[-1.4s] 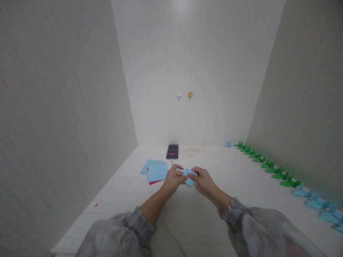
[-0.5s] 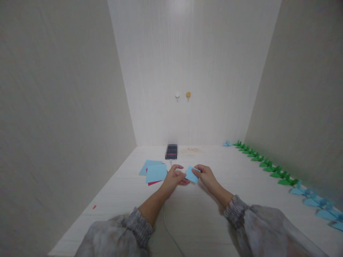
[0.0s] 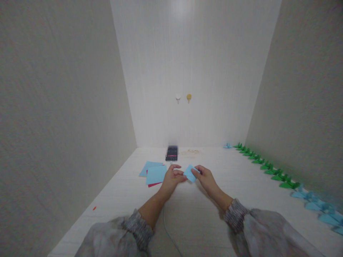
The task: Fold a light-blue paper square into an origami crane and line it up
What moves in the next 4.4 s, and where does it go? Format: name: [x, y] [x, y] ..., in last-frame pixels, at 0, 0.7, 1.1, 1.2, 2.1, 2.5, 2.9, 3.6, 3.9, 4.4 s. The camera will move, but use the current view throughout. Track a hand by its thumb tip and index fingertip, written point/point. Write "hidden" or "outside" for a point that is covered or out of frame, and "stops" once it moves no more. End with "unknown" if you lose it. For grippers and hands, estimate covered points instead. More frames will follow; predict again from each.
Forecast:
left hand: [186, 177]/[180, 168] [182, 169]/[177, 164] stops
right hand: [193, 169]/[192, 173] [191, 174]/[188, 170] [191, 178]/[186, 171] [191, 178]/[186, 172] [191, 179]/[186, 178] [191, 179]/[186, 178] [190, 180]/[186, 178] [191, 180]/[186, 178] [189, 178]/[185, 177] [192, 174]/[191, 175]

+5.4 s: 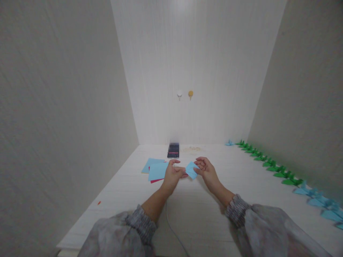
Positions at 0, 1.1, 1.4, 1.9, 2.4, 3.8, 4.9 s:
left hand: [187, 169]/[180, 163] [190, 174]/[182, 166] [191, 173]/[182, 165] [196, 170]/[189, 163] [192, 168]/[185, 163] [192, 169]/[188, 165] [190, 173]/[188, 169]
right hand: [195, 169]/[198, 160] [193, 168]/[192, 165] [192, 170]/[194, 164] [196, 167]/[198, 162] [195, 167]/[196, 161] [194, 173]/[194, 162] [195, 174]/[194, 172]

